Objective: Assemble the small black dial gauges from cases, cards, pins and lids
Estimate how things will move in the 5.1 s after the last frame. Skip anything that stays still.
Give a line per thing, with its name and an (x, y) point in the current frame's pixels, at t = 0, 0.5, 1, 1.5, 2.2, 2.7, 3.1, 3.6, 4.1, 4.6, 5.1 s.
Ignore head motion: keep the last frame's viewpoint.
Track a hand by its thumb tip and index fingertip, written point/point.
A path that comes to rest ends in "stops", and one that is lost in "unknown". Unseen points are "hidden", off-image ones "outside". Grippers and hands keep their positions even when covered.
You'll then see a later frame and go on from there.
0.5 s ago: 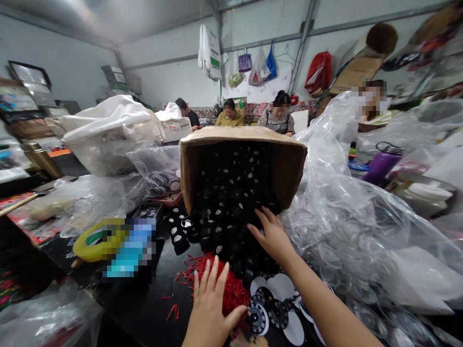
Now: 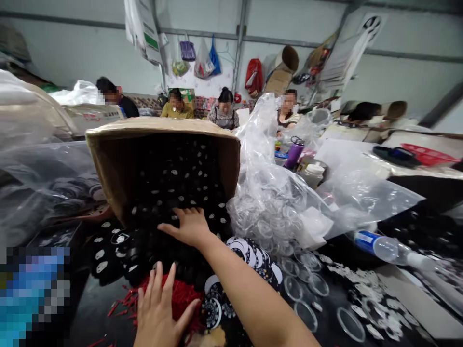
black round gauge case: hidden hidden hidden hidden outside outside (196, 333) (202, 339) outside outside (177, 345)
printed round dial card: hidden hidden hidden hidden (214, 316) (220, 306) (202, 338) outside outside outside (177, 345)
left hand: (190, 294)/(175, 266) (187, 296)/(176, 268) (176, 302)/(180, 282) (110, 294)/(102, 273) outside/(181, 343) (175, 329)/(194, 323) (191, 331)/(199, 310) (204, 346)/(206, 315) outside/(177, 329) outside/(169, 336) (176, 344)/(178, 329)
right hand: (157, 228)/(173, 210) (265, 198)/(269, 194) (250, 216)/(252, 217) unknown

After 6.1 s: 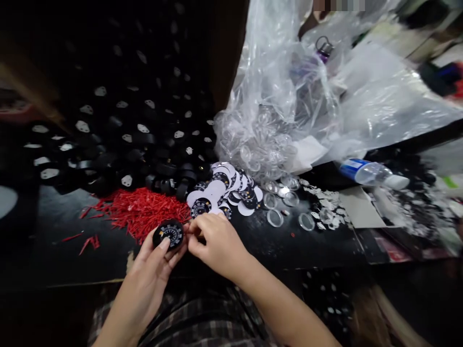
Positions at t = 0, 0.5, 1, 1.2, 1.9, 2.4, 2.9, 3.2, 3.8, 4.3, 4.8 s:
black round gauge case: (169, 235) (156, 231) (156, 242) (163, 243) (175, 233) (173, 238) (173, 235) (179, 234) (190, 234) (193, 237) (190, 240)
printed round dial card: (170, 235) (157, 229) (157, 242) (164, 243) (176, 234) (176, 235) (175, 236) (181, 235) (191, 235) (193, 237) (190, 241)
red pointer pin: (190, 231) (238, 237) (279, 241) stops
red pointer pin: hidden hidden hidden (185, 238) (178, 239) (177, 239) (175, 240) (181, 238) (191, 236) (193, 237) hidden
clear round plastic lid: hidden hidden (258, 209) (258, 209) (258, 209) (258, 209) (258, 209) (258, 209) (272, 203) (277, 201) (178, 242)
left hand: (169, 234)/(171, 224) (155, 229)/(156, 220) (155, 243)/(159, 232) (162, 241)/(168, 234) (177, 238)/(178, 224) (178, 245)/(176, 234) (178, 246)/(178, 224) (177, 244)/(178, 218) (183, 238)/(188, 218) (185, 235)/(194, 227) (193, 238)/(199, 222)
right hand: (195, 234)/(198, 234) (267, 236)/(268, 233) (191, 229)/(193, 232) (186, 237)/(186, 241) (184, 239)/(185, 247) (185, 242)/(187, 254) (185, 242)/(185, 249) (187, 237)/(184, 242) (263, 208)/(267, 195) (274, 202)/(276, 194) (200, 235)/(188, 223)

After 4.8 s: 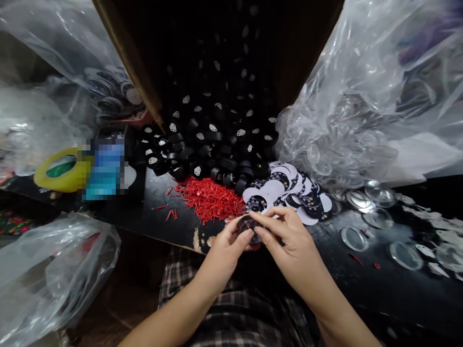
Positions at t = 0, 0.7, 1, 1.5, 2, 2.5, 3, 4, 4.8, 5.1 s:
black round gauge case: (249, 229) (242, 238) (233, 236) (204, 236) (205, 241) (206, 249) (163, 281) hidden hidden hidden
printed round dial card: (249, 230) (231, 233) (221, 235) (205, 238) hidden hidden hidden hidden hidden hidden
clear round plastic lid: (250, 227) (228, 232) (216, 235) (194, 240) hidden hidden hidden hidden hidden hidden
black round gauge case: hidden hidden hidden hidden hidden hidden hidden (207, 231) (224, 222) (223, 222)
printed round dial card: hidden hidden hidden hidden hidden hidden hidden hidden (258, 213) (246, 217)
left hand: (253, 229)/(256, 215) (251, 245)/(251, 218) (242, 244)/(241, 218) (203, 237)/(207, 211) (183, 228)/(206, 234) (191, 219)/(207, 241) (150, 248)/(159, 266) (216, 237)/(215, 214) (212, 213)/(229, 209) (207, 215)/(221, 203)
right hand: (260, 227)/(249, 213) (255, 212)/(250, 231) (237, 210)/(241, 231) (208, 233)/(204, 225) (207, 252)/(212, 239) (203, 258)/(223, 264) (179, 276)/(195, 278) (246, 222)/(240, 203) (262, 210)/(259, 210) (246, 219)/(250, 215)

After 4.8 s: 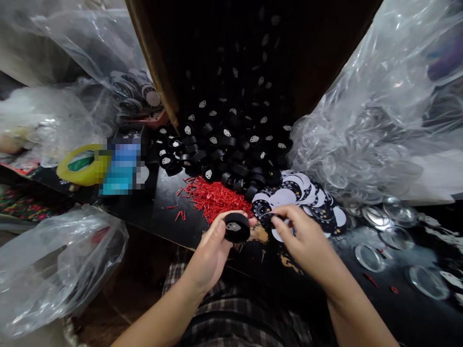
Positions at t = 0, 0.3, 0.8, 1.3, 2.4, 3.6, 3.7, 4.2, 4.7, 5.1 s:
black round gauge case: (236, 227) (235, 228) (245, 227) (248, 230) (239, 249) (224, 233) (227, 234) (239, 230) (234, 224) (247, 224)
printed round dial card: (269, 222) (258, 224) (252, 232) (255, 236) hidden (225, 233) (229, 235) (240, 230) (236, 224) (250, 228)
red pointer pin: hidden hidden hidden hidden hidden hidden hidden (259, 234) (258, 233) (249, 231)
left hand: (225, 218)/(241, 215) (219, 219)/(233, 208) (245, 231)/(248, 213) (250, 237)/(253, 218) (243, 259)/(247, 241) (232, 239)/(229, 225) (234, 242)/(233, 226) (242, 233)/(249, 225) (241, 229)/(235, 209) (252, 234)/(250, 219)
right hand: (274, 218)/(271, 218) (258, 226)/(261, 223) (257, 225)/(255, 219) (259, 228)/(262, 229) (254, 254)/(241, 240) (257, 227)/(259, 232) (260, 229)/(261, 234) (266, 236)/(265, 239) (264, 237)/(262, 244) (257, 234)/(256, 241)

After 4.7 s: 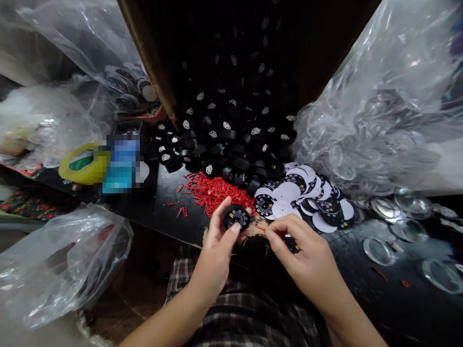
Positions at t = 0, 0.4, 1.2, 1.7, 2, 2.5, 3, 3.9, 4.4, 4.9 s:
black round gauge case: (236, 219) (249, 219) (248, 222) (250, 218) (260, 220) (269, 222) (265, 238) hidden hidden hidden
printed round dial card: (237, 219) (252, 223) (250, 224) (257, 222) (261, 222) (270, 223) hidden hidden hidden hidden
red pointer pin: (260, 227) (251, 226) (249, 226) (256, 223) (260, 220) (270, 222) hidden hidden hidden hidden
black round gauge case: hidden hidden hidden hidden hidden hidden hidden hidden (220, 210) (242, 219)
printed round dial card: hidden hidden hidden hidden hidden hidden hidden hidden (288, 209) (259, 226)
left hand: (243, 224)/(236, 204) (254, 229)/(252, 214) (253, 232)/(252, 216) (249, 219)/(249, 208) (257, 220)/(258, 206) (257, 216)/(270, 217) (278, 249)/(278, 222) (210, 170)/(203, 157) (223, 204)/(219, 194) (237, 215)/(243, 205)
right hand: (266, 232)/(264, 239) (259, 228)/(258, 237) (260, 233)/(259, 240) (265, 222)/(260, 228) (312, 200)/(308, 198) (308, 211)/(296, 197) (276, 216)/(274, 237) (251, 239)/(248, 245) (283, 209)/(284, 206) (266, 222)/(263, 221)

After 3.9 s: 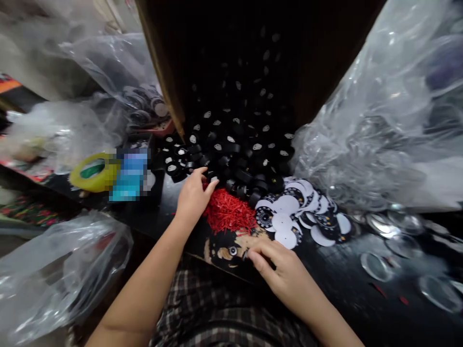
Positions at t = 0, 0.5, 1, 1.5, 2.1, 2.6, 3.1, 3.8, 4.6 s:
black round gauge case: hidden (226, 220) (247, 230) (255, 235) (252, 256) (233, 239) (238, 233) (252, 231) (240, 225)
printed round dial card: hidden (290, 222) (263, 238) (261, 240) (246, 239) (234, 239) (239, 234) (256, 234) (241, 226)
left hand: (216, 181)/(210, 169) (229, 215)/(225, 205) (242, 226)/(247, 216) (256, 240)/(256, 221) (249, 262)/(255, 240) (233, 237)/(237, 229) (235, 230)/(237, 217) (256, 240)/(255, 228) (238, 226)/(237, 218)
right hand: (255, 250)/(252, 256) (286, 221)/(287, 218) (270, 234)/(266, 232) (263, 231)/(269, 236) (260, 253)/(255, 247) (259, 226)/(260, 229) (260, 240)/(261, 246) (263, 240)/(262, 250) (341, 266)/(336, 267)

